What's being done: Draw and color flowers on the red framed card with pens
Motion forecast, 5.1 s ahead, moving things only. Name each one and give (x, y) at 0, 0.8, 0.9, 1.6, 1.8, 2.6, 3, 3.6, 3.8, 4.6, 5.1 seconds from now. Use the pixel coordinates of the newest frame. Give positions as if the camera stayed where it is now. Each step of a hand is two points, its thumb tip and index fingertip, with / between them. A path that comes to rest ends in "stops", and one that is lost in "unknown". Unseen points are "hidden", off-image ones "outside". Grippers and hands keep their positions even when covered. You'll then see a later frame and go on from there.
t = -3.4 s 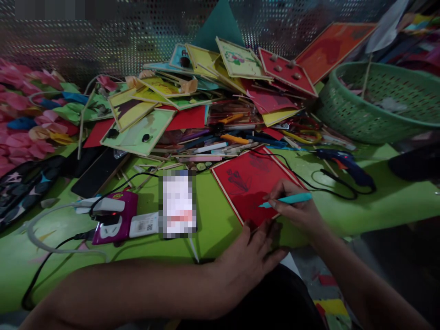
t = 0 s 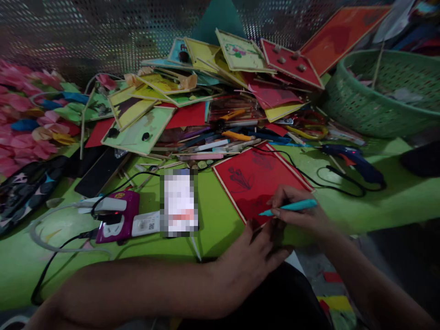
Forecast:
teal marker pen: (289, 208) (294, 206) (295, 205) (299, 199) (301, 198) (293, 198) (295, 199) (299, 201) (301, 203) (305, 202) (299, 207)
left hand: (265, 261)/(290, 248) (267, 259)/(290, 246) (267, 259)/(290, 246) (266, 259)/(290, 246) (268, 259)/(291, 246) (268, 260)/(291, 247) (267, 260)/(290, 246) (267, 259)/(290, 246) (268, 258)/(291, 246) (268, 262)/(291, 247) (270, 271)/(288, 255)
right hand: (269, 211)/(278, 211) (274, 206)/(284, 207) (275, 205)/(284, 207) (279, 198)/(287, 202) (279, 194)/(289, 200) (273, 194)/(282, 199) (275, 195)/(285, 201) (279, 197)/(287, 204) (280, 198)/(288, 204) (282, 197)/(290, 203) (279, 204)/(289, 209)

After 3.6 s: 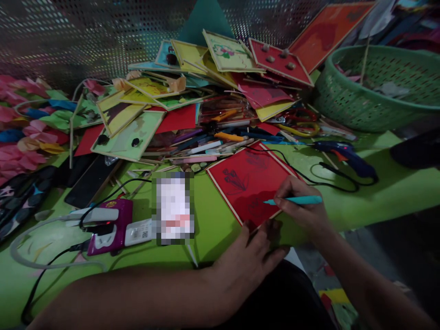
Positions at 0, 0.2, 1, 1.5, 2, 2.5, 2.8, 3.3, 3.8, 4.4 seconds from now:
left hand: (265, 260)/(287, 246) (266, 260)/(288, 245) (266, 263)/(288, 246) (268, 272)/(285, 255) stops
right hand: (274, 197)/(282, 204) (274, 199)/(283, 204) (276, 198)/(285, 203) (273, 205)/(284, 209) (275, 204)/(284, 208) (274, 201)/(285, 206) (274, 203)/(285, 207) (273, 200)/(283, 205) (274, 205)/(284, 209) (271, 206)/(281, 210)

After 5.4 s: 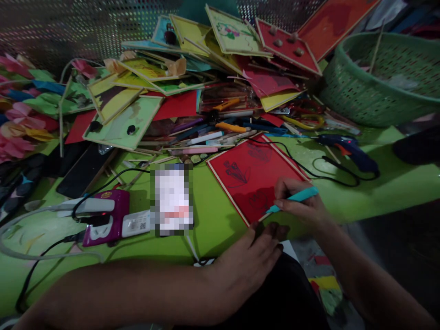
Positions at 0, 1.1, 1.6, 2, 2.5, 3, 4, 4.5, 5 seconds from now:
teal marker pen: (293, 201) (300, 193) (298, 196) (301, 194) (330, 170) (330, 165) (337, 166) stops
left hand: (266, 262)/(281, 246) (265, 261)/(282, 244) (266, 261)/(280, 245) (266, 260)/(281, 245) (276, 264)/(285, 243) (248, 218)/(242, 213) (251, 215)/(246, 213) outside (278, 262)/(293, 250)
right hand: (273, 201)/(283, 205) (279, 191)/(288, 197) (278, 195)/(288, 201) (280, 193)/(289, 196) (318, 160)/(321, 164) (317, 155)/(321, 161) (325, 155)/(324, 163) (328, 157)/(329, 155) (333, 154)/(326, 156)

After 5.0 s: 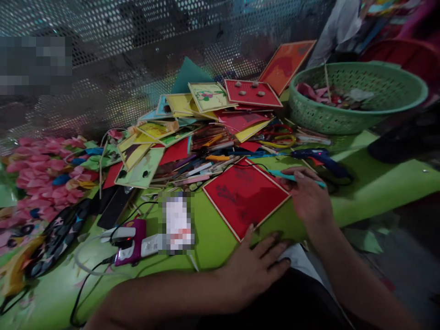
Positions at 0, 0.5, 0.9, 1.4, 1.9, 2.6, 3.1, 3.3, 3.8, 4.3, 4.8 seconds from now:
teal marker pen: (297, 179) (281, 188) (284, 194) (280, 193) stops
red framed card with flower drawings: (246, 195) (242, 198) (242, 203) stops
right hand: (291, 172)/(289, 173) (276, 184)/(270, 184) (279, 190)/(274, 189) (268, 195)/(268, 191) (266, 193)/(272, 193) (267, 195)/(272, 196) (264, 194)/(271, 195) (264, 194)/(271, 195) (267, 194)/(272, 196) (266, 195)/(273, 198) (264, 193)/(271, 195)

